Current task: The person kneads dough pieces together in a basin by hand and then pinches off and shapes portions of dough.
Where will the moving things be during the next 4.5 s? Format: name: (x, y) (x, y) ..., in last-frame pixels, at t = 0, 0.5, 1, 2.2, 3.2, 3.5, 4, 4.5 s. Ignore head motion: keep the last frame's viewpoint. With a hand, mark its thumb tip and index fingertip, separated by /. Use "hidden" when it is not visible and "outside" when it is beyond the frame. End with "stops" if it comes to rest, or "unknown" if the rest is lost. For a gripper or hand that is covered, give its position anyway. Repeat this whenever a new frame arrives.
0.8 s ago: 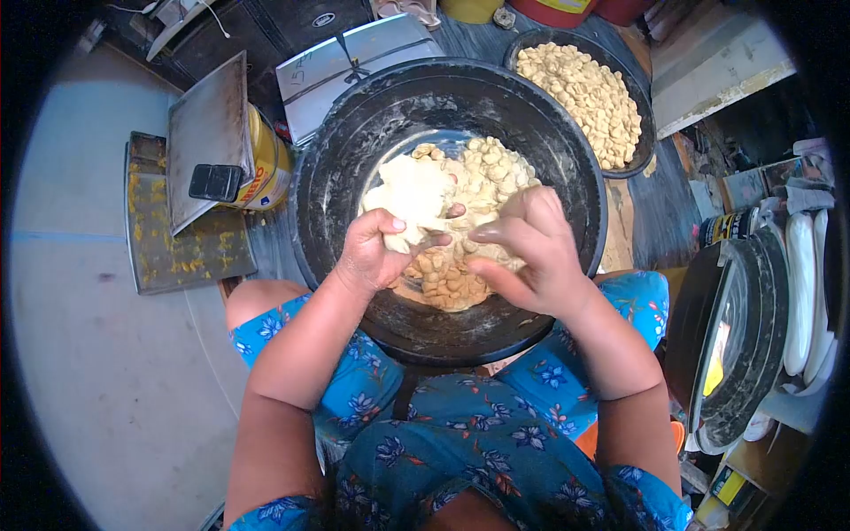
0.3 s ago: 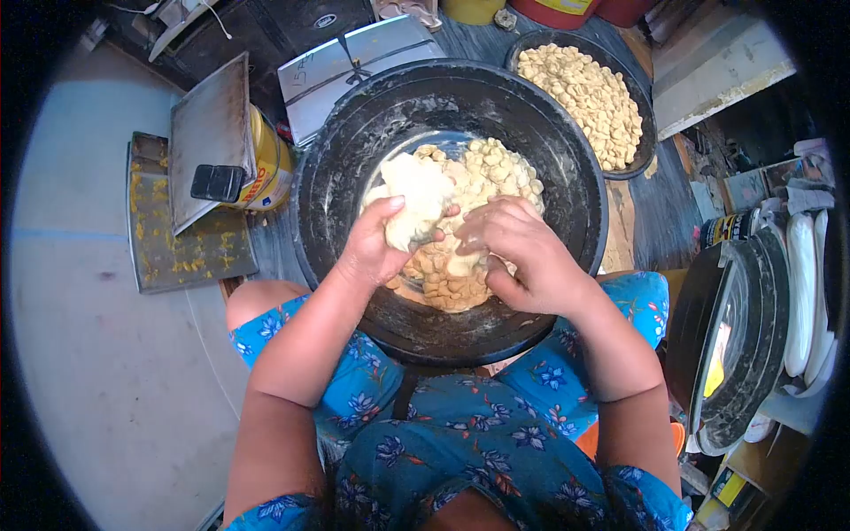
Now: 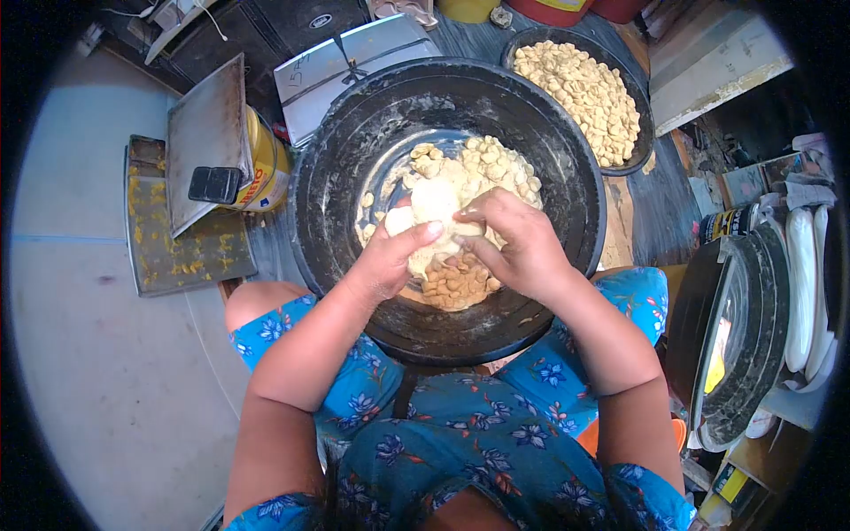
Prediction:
pale lump of dough: (433, 218) (426, 231) (422, 233) (419, 234) (444, 224) (437, 226) (428, 246) (411, 239)
left hand: (435, 224)/(443, 195) (418, 241)/(449, 215) (416, 218)/(439, 209) (404, 201)/(424, 201) (449, 255)/(447, 217) (445, 244)/(442, 231) (407, 203)/(443, 222) (416, 208)/(430, 229)
right hand: (472, 244)/(468, 220) (464, 240)/(456, 197) (510, 193)/(513, 163) (447, 238)/(431, 218) (455, 224)/(468, 208) (444, 234)/(437, 212) (442, 263)/(423, 213) (470, 208)/(468, 197)

